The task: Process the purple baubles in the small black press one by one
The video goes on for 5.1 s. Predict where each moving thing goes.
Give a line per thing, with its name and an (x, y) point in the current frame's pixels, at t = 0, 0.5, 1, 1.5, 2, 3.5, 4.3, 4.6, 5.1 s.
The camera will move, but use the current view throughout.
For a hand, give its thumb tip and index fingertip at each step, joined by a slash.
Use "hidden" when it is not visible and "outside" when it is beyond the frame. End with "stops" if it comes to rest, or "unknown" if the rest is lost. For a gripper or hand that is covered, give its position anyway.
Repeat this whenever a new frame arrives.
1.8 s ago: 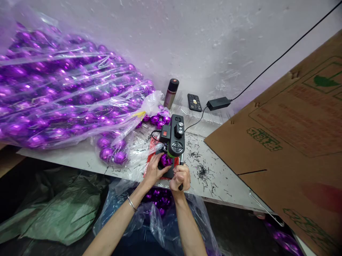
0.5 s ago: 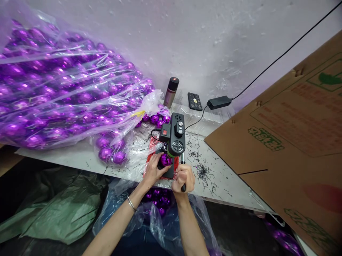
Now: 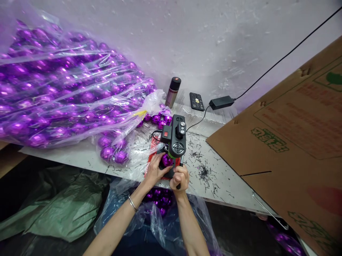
black press lever handle: (179, 178) (178, 178) (179, 179) (186, 178) (196, 174) (191, 180) (196, 174) stops
shiny purple bauble: hidden hidden hidden hidden hidden (147, 125) (148, 160) (152, 158) (164, 159)
left hand: (170, 165)/(166, 154) (170, 165)/(166, 154) (170, 165)/(166, 154) (170, 165)/(166, 154) (168, 171)/(161, 157) (150, 129)/(149, 119) (148, 156)/(149, 155) (153, 155)/(150, 152) (166, 164)/(163, 153)
right hand: (178, 178)/(171, 178) (177, 177)/(172, 177) (178, 176)/(172, 178) (184, 172)/(177, 178) (192, 161)/(185, 174) (188, 169)/(181, 180) (190, 163)/(184, 175) (190, 161)/(185, 175) (189, 163)/(182, 173)

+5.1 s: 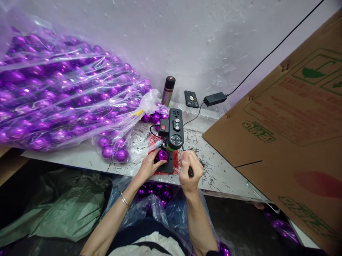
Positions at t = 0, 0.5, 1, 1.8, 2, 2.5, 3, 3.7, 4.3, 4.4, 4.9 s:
black press lever handle: (190, 166) (189, 167) (182, 172) (181, 172) (179, 171) (188, 169) (185, 171) (184, 171) (186, 170) stops
shiny purple bauble: (162, 156) (165, 157) (166, 157) (165, 157) (165, 157) (168, 176) hidden hidden hidden hidden hidden
shiny purple bauble: hidden hidden hidden hidden hidden hidden hidden (134, 141) (143, 138) (142, 139) (158, 155)
left hand: (165, 160)/(162, 149) (168, 161)/(164, 150) (168, 160)/(164, 151) (169, 160)/(164, 151) (169, 160)/(164, 151) (169, 185)/(167, 168) (126, 141)/(127, 138) (137, 145)/(134, 138) (147, 140)/(143, 134) (142, 137)/(145, 136) (160, 157)/(155, 148)
right hand: (184, 156)/(179, 165) (184, 158)/(177, 166) (180, 167)/(174, 172) (180, 170)/(174, 173) (179, 170)/(172, 173) (186, 159)/(178, 168) (183, 161)/(176, 171) (182, 162)/(175, 171) (184, 161)/(177, 170) stops

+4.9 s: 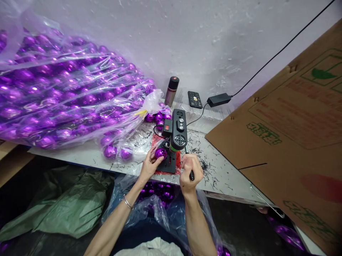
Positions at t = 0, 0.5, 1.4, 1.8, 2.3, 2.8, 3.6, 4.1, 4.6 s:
black press lever handle: (191, 169) (191, 170) (185, 172) (184, 172) (185, 171) (190, 171) stops
shiny purple bauble: (160, 154) (169, 155) (168, 156) (168, 157) (168, 157) (170, 192) hidden hidden hidden
shiny purple bauble: hidden hidden hidden hidden hidden hidden hidden (145, 135) (156, 154)
left hand: (163, 156)/(158, 148) (170, 161)/(167, 149) (171, 162)/(167, 150) (170, 163)/(167, 150) (170, 162)/(167, 150) (171, 209)/(174, 191) (166, 120)/(162, 125) (142, 130)/(143, 129) (157, 153)/(153, 150)
right hand: (187, 160)/(180, 168) (188, 160)/(181, 168) (184, 167)/(176, 172) (183, 169)/(176, 172) (186, 167)/(178, 173) (187, 162)/(180, 171) stops

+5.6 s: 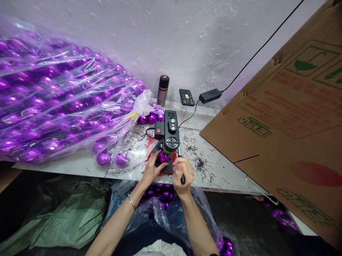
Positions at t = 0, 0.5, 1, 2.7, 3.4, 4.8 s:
shiny purple bauble: hidden hidden hidden (146, 136) (151, 159) (162, 157)
left hand: (166, 162)/(161, 150) (167, 162)/(162, 151) (166, 162)/(162, 151) (148, 132)/(147, 131) (150, 157)/(149, 151) (166, 160)/(161, 151)
right hand: (178, 165)/(172, 172) (178, 169)/(172, 173) (179, 170)/(172, 174) (182, 161)/(176, 171) stops

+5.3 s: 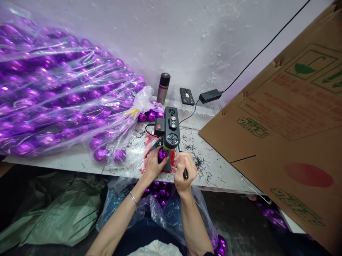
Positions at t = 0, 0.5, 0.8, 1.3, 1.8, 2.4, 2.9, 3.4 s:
black press lever handle: (184, 168) (181, 170) (179, 171) (177, 171) (176, 170) (185, 167) (185, 164) (185, 164)
large clear bag of purple baubles: (64, 95) (64, 95) (64, 95) (64, 95) (64, 95) (64, 95) (64, 95) (13, 87)
shiny purple bauble: (163, 155) (162, 155) (162, 155) (162, 155) (163, 155) (162, 177) hidden hidden
left hand: (168, 157)/(162, 148) (168, 158)/(162, 150) (167, 158)/(162, 150) (166, 158)/(162, 150) (165, 157)/(162, 149) (163, 183)/(161, 169) (117, 163)/(115, 155) (0, 129)/outside
right hand: (181, 159)/(173, 167) (178, 162)/(171, 169) (177, 166)/(170, 171) (177, 168)/(171, 172) (176, 169)/(170, 172) (182, 156)/(176, 168) (167, 163)/(171, 156) (116, 115)/(125, 112)

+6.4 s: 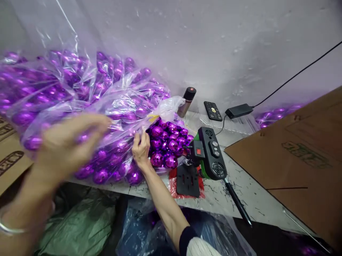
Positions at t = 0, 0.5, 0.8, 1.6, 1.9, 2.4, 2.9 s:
large clear bag of purple baubles: (94, 117) (94, 123) (92, 124) (99, 123) stops
shiny purple bauble: hidden hidden (164, 156) (180, 199) (188, 193) (184, 172) (185, 174)
left hand: (127, 147)/(135, 142) (171, 169)/(174, 158) (170, 160)/(166, 150) (182, 202)/(173, 183) (188, 193)/(181, 179) (185, 175)/(178, 167) (188, 179)/(181, 167)
right hand: (135, 135)/(140, 127) (123, 156)/(137, 142) (124, 182)/(125, 164) (189, 209)/(187, 195) (195, 206)/(193, 192) (205, 224)/(198, 214) (202, 221)/(196, 210)

